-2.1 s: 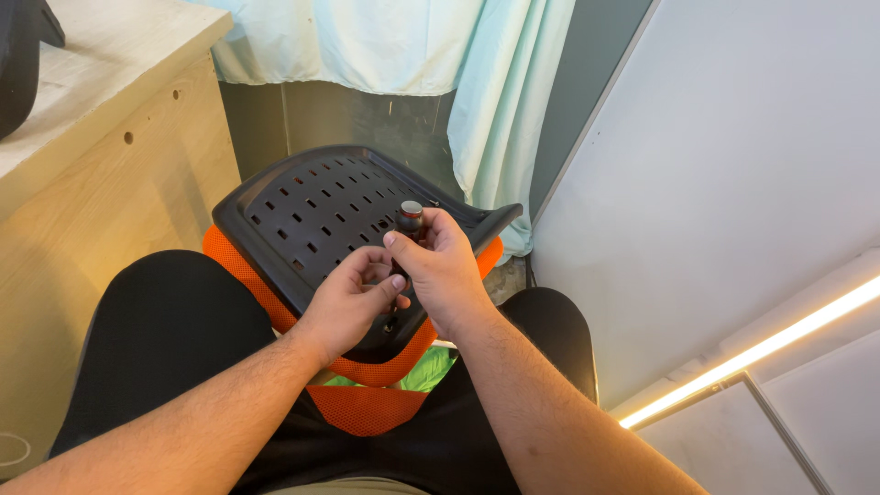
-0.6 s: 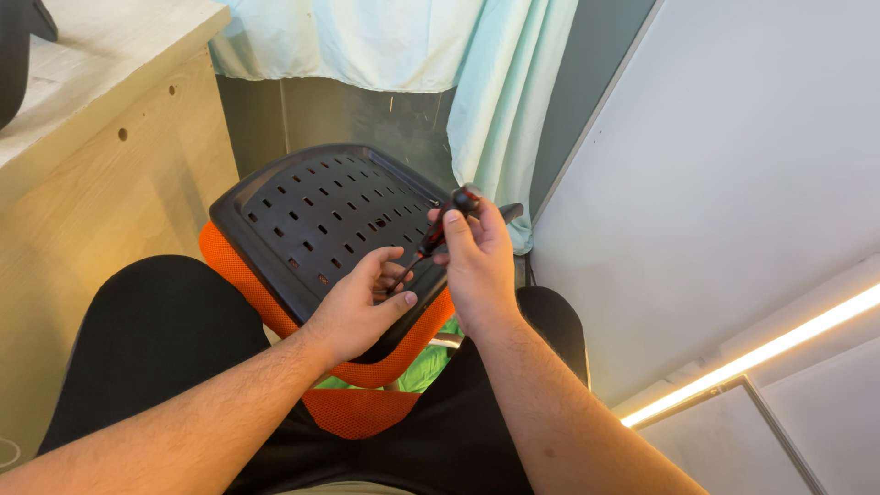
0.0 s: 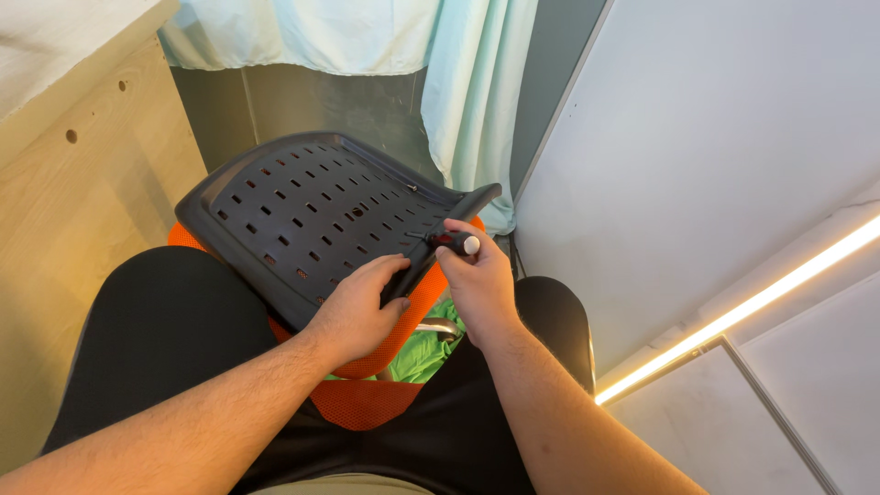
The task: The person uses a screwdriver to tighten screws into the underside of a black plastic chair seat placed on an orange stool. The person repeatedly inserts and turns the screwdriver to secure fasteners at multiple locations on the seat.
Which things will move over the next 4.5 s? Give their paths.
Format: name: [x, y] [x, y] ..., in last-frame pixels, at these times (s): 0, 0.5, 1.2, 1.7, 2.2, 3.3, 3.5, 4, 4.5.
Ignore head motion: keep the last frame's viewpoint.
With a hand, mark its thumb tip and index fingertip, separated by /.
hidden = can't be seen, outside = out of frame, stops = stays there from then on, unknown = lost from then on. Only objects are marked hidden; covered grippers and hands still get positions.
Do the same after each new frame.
red and black screwdriver: [447, 241] [402, 257] [358, 274] [436, 236] [427, 242] [436, 263] [435, 267] [391, 268] [368, 276]
black perforated plastic chair seat: [323, 220] [341, 205] [360, 199] [352, 206] [355, 201] [368, 198] [369, 198] [375, 200] [395, 220]
orange swivel stool: [330, 282] [346, 270] [368, 253] [362, 267] [361, 261] [365, 259] [365, 262] [374, 262] [398, 269]
left hand: [404, 304]/[405, 260] [379, 296]/[392, 262] [311, 279]/[316, 257] [386, 313]/[402, 261] [373, 299]/[387, 258] [401, 311]/[416, 261] [395, 315]/[413, 264] [355, 293]/[361, 254] [344, 287]/[324, 241]
right hand: [441, 249]/[445, 224] [399, 276]/[399, 242] [366, 293]/[348, 252] [423, 262]/[435, 221] [417, 269]/[424, 226] [428, 284]/[439, 245] [427, 285]/[440, 245] [391, 289]/[386, 247] [363, 306]/[357, 258]

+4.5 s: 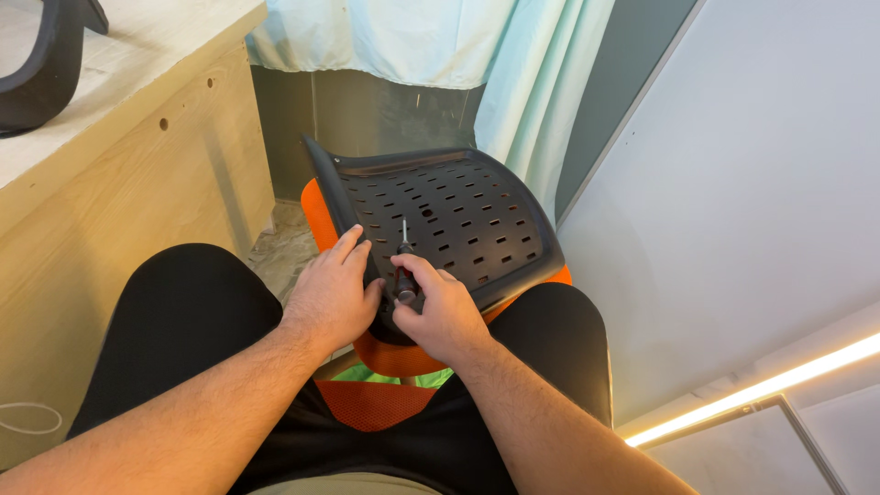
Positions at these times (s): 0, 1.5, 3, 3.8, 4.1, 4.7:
red and black screwdriver: [404, 278] [362, 270] [374, 275] [367, 264] stops
left hand: [380, 286]/[366, 239] [376, 272]/[381, 253] [376, 273]/[380, 260] stops
right hand: [397, 307]/[396, 259] [452, 306]/[451, 302] [419, 314]/[413, 307] [417, 317]/[410, 310] [417, 317]/[414, 312] [416, 325]/[417, 321]

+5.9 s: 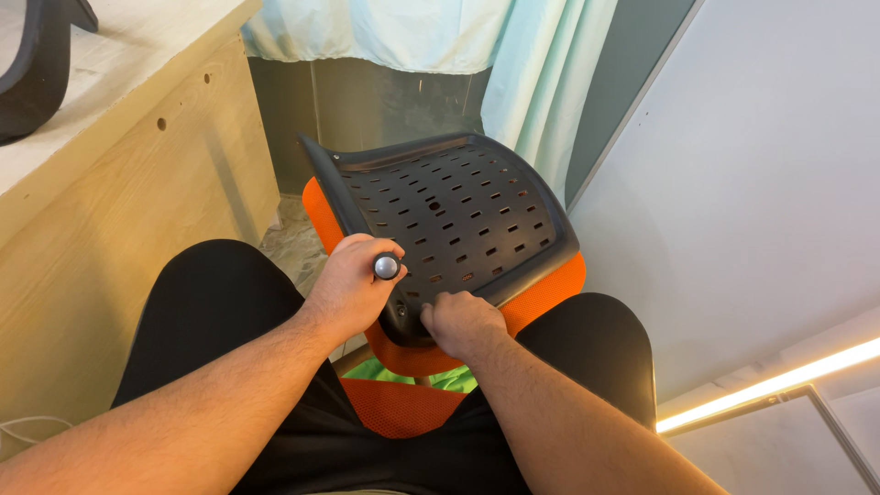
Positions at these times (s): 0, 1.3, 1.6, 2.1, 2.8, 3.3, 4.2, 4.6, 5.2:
red and black screwdriver: [386, 267] [487, 261] [501, 258] [489, 259] [462, 255] [452, 259] stops
left hand: [405, 272]/[400, 260] [429, 336]/[401, 323] [427, 324]/[404, 321] [402, 321]/[402, 321] [407, 319]/[403, 326] [451, 285]/[444, 266] [454, 285]/[446, 265] [456, 282]/[452, 266] [451, 276]/[450, 257]
right hand: [433, 319]/[437, 320] [474, 259]/[492, 248] [485, 257]/[511, 242] [470, 260]/[504, 228] [444, 260]/[460, 222] [461, 240]/[458, 199] [452, 232]/[450, 230] [470, 233]/[453, 226] [468, 233]/[448, 225]

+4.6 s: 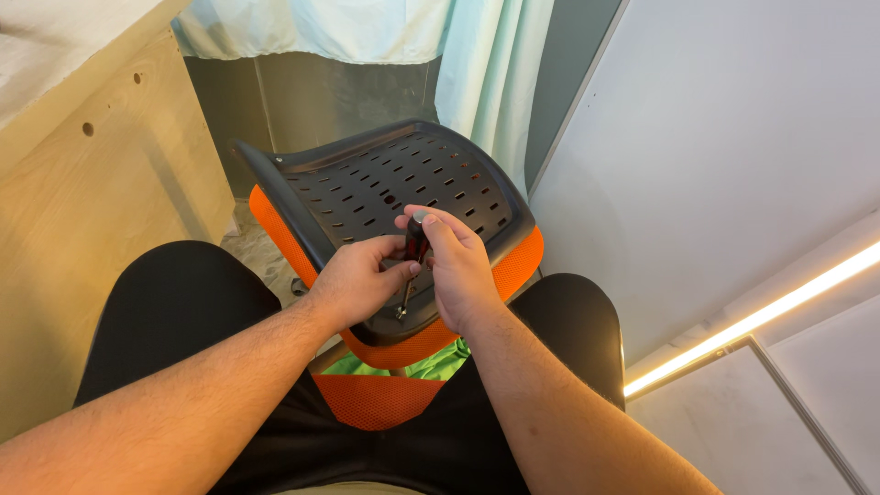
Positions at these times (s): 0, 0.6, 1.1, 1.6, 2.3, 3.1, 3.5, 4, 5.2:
right hand: [429, 221]/[411, 215] [426, 221]/[407, 216] [428, 224]/[416, 213] [412, 221]/[419, 216] [423, 226]/[411, 208] [415, 232]/[425, 223] [423, 233]/[423, 214] [422, 226]/[426, 217] [421, 221]/[414, 216]

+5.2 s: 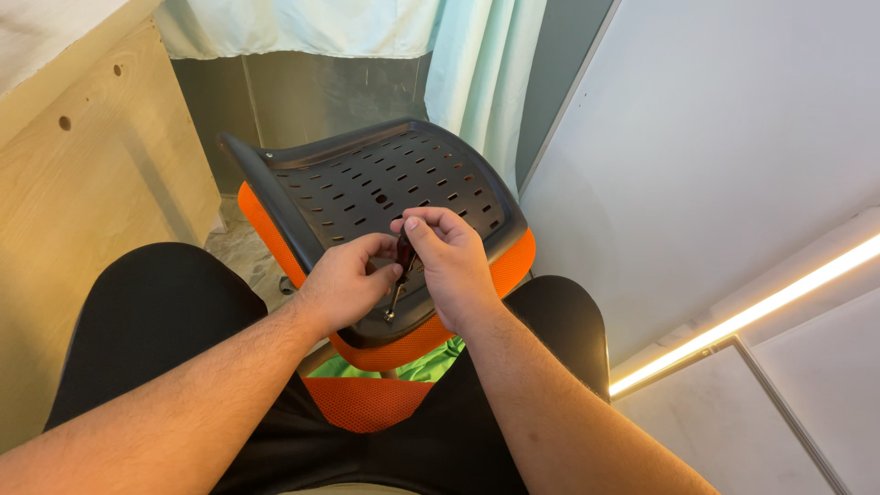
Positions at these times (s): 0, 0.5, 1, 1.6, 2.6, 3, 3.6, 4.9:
left hand: [401, 270]/[403, 252] [402, 269]/[398, 250] [404, 269]/[400, 252] [408, 270]/[401, 249] [397, 274]/[388, 245] [394, 271]/[384, 234] stops
right hand: [413, 218]/[406, 213] [409, 224]/[399, 210] [402, 233]/[405, 205] [408, 228]/[406, 209] [398, 225]/[395, 201] [400, 225]/[390, 206] [403, 224]/[393, 208] [393, 231]/[401, 220]

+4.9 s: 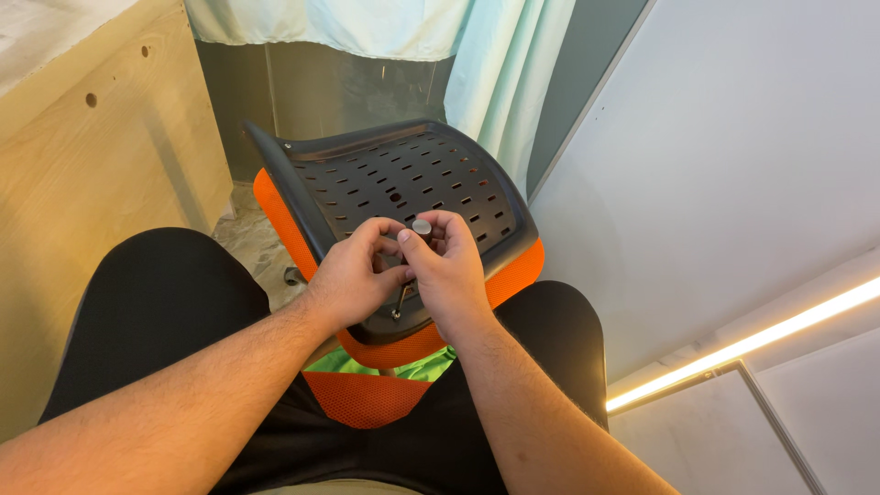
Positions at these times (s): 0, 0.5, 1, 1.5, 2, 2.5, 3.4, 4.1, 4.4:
left hand: [412, 274]/[400, 234] [411, 278]/[399, 232] [407, 275]/[403, 224] [407, 282]/[401, 234] [409, 273]/[406, 232] [409, 281]/[404, 240] [412, 280]/[400, 243] [417, 274]/[410, 256] [419, 273]/[410, 249]

